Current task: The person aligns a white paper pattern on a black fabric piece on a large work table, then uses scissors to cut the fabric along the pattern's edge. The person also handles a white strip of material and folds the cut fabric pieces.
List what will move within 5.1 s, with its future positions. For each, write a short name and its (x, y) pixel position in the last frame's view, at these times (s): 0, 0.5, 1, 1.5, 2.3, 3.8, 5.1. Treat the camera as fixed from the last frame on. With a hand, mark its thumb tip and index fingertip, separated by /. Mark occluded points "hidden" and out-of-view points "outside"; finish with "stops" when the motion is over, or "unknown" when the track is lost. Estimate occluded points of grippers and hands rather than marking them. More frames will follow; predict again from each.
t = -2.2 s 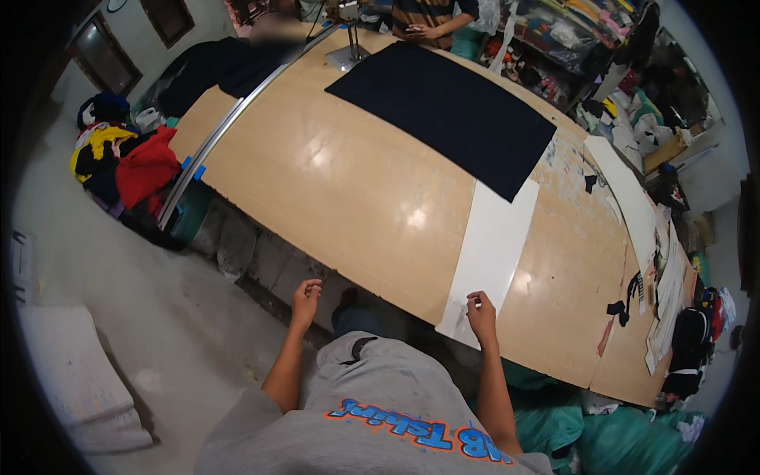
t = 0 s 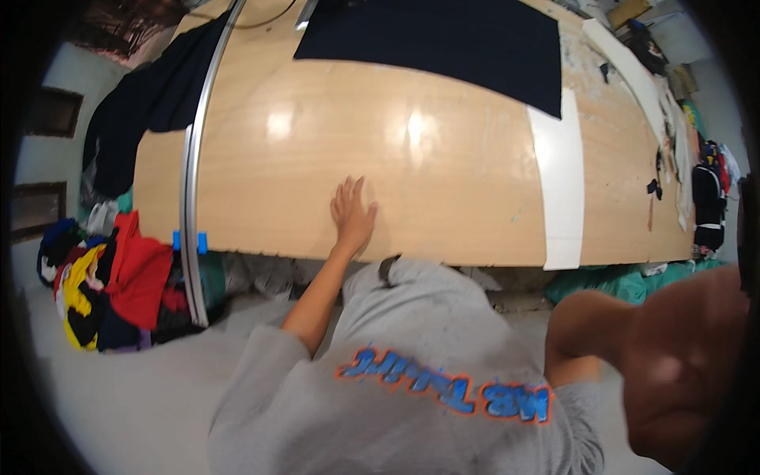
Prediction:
white paper sleeve pattern: (560, 180) (560, 180) (560, 180) (560, 180) (560, 180) (560, 180) (610, 197)
black fabric piece: (439, 42) (439, 42) (439, 42) (439, 42) (439, 42) (439, 42) (426, 86)
left hand: (375, 201)/(359, 177) (372, 82)/(366, 66) (377, 71)/(367, 58) stops

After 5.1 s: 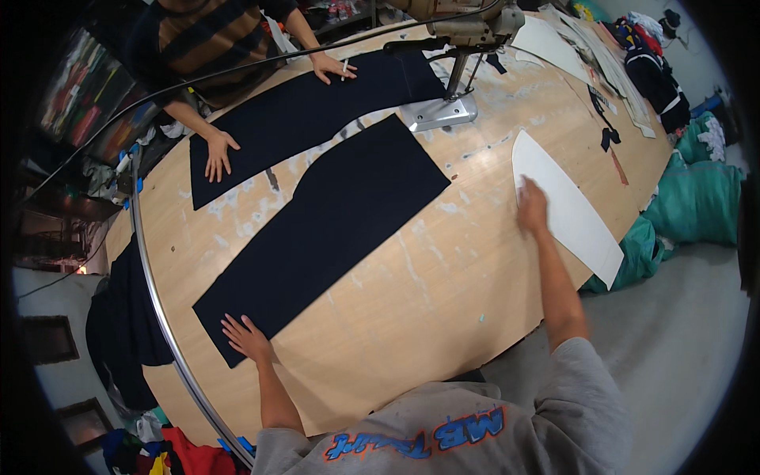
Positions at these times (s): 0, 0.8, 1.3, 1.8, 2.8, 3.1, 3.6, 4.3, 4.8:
black fabric piece: (327, 232) (323, 299) (324, 292) (328, 292) (330, 294) (327, 299) (314, 308) (326, 299) (290, 270)
left hand: (242, 313)/(225, 311) (256, 371)/(236, 367) (241, 382)/(227, 385) (244, 382)/(245, 385) (228, 391)/(237, 385) (227, 390)/(233, 386) (199, 393)/(203, 391) (210, 381)/(216, 379) (144, 357)/(149, 352)
right hand: (518, 192)/(520, 177) (424, 317)/(409, 298) (451, 298)/(451, 281) (455, 276)/(465, 261) (445, 284)/(445, 288) (450, 283)/(450, 285) (461, 261)/(462, 249) (455, 265)/(457, 261) (437, 172)/(447, 157)

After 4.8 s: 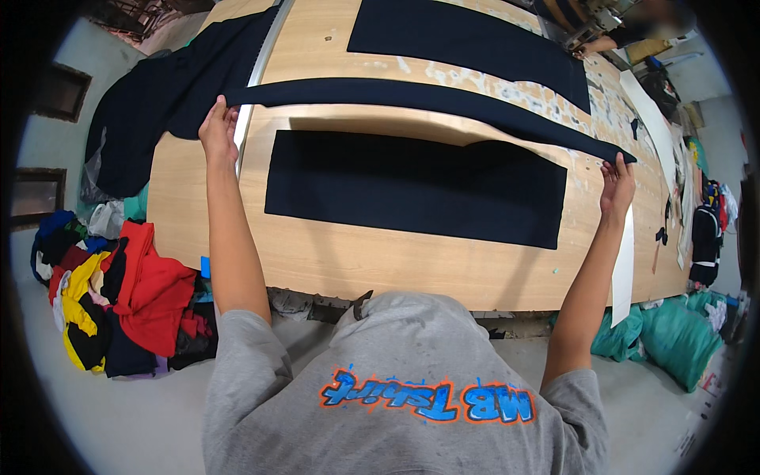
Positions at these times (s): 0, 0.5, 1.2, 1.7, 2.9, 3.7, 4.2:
black fabric piece: (427, 137) (413, 181) (412, 185) (414, 188) (423, 188) (421, 173) (422, 183)
left hand: (222, 97)/(227, 100) (262, 196)/(267, 199) (262, 207)/(266, 209) (259, 204)/(262, 206) (262, 208)/(260, 210) (386, 222)/(380, 201) (433, 223)/(419, 201)
right hand: (618, 156)/(618, 154) (549, 236)/(548, 236) (546, 237)/(545, 239) (553, 237)/(550, 242) (543, 236)/(550, 239) (544, 225)/(548, 222) (543, 224)/(548, 217)

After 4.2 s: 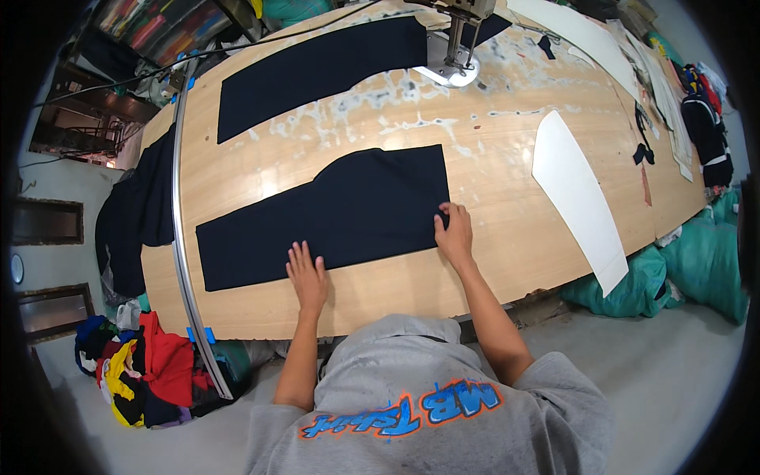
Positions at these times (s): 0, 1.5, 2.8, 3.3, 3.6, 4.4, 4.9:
black fabric piece: (332, 217) (336, 228) (328, 215) (328, 215) (328, 215) (301, 233) (292, 236)
left hand: (319, 258)/(302, 243) (350, 235)/(327, 220) (353, 239)/(342, 218) (289, 262)/(274, 247) (241, 274)/(227, 267) (230, 286)/(218, 283) (231, 287)/(219, 283)
right hand: (439, 216)/(444, 206) (413, 155)/(418, 146) (400, 198)/(409, 176) (446, 222)/(458, 203) (410, 242)/(425, 224) (215, 222)/(212, 212) (211, 232)/(206, 228)

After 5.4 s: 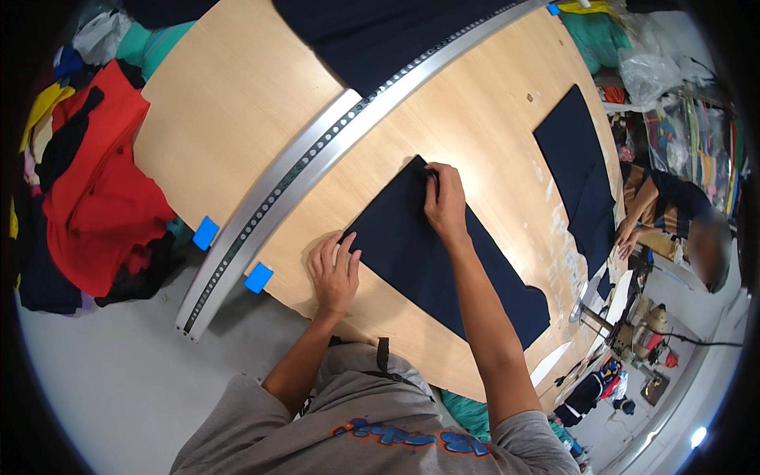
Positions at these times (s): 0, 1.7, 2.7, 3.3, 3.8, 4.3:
black fabric piece: (439, 259) (463, 247) stops
left hand: (357, 252)/(350, 236) (366, 244)/(353, 224) (362, 241)/(354, 222) (375, 253)/(382, 230) (389, 277)/(403, 258) (439, 324)/(456, 312)
right hand: (432, 179)/(431, 166) (396, 262)/(401, 237) (437, 302)/(453, 284) (446, 335)/(467, 329) (432, 351)/(454, 346) (439, 365)/(455, 354)

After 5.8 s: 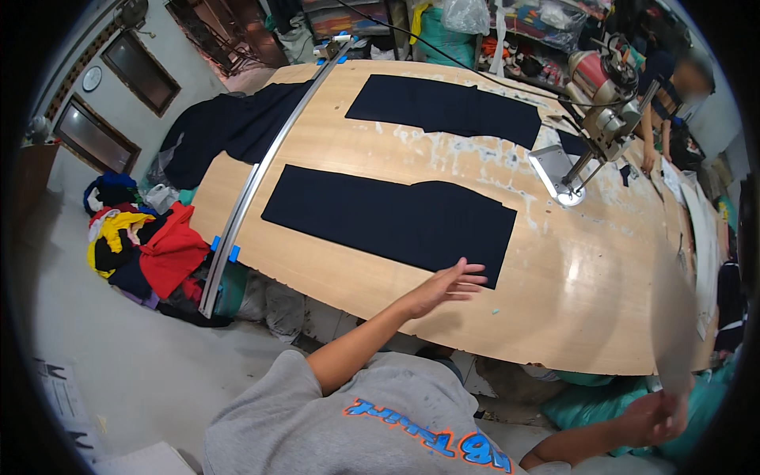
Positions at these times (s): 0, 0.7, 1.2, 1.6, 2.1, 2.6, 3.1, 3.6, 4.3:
white paper sleeve pattern: (673, 321) (401, 248) (356, 107) (397, 226) (398, 239) (371, 231) (355, 245) (367, 252) (377, 228)
left hand: (457, 260)/(476, 268) (320, 236)/(328, 207) (250, 190)/(239, 157) (275, 203)/(286, 188) (277, 239)/(273, 235) (248, 210)/(273, 209) (266, 211)/(276, 207) (279, 234)/(282, 229) (290, 233)/(284, 226)
right hand: (669, 407)/(681, 394) (504, 357)/(524, 318) (381, 250)/(415, 225) (386, 269)/(410, 246) (417, 270)/(426, 262) (418, 258)/(417, 242) (424, 235)/(415, 216) (482, 316)/(469, 292) (460, 262)/(468, 264)

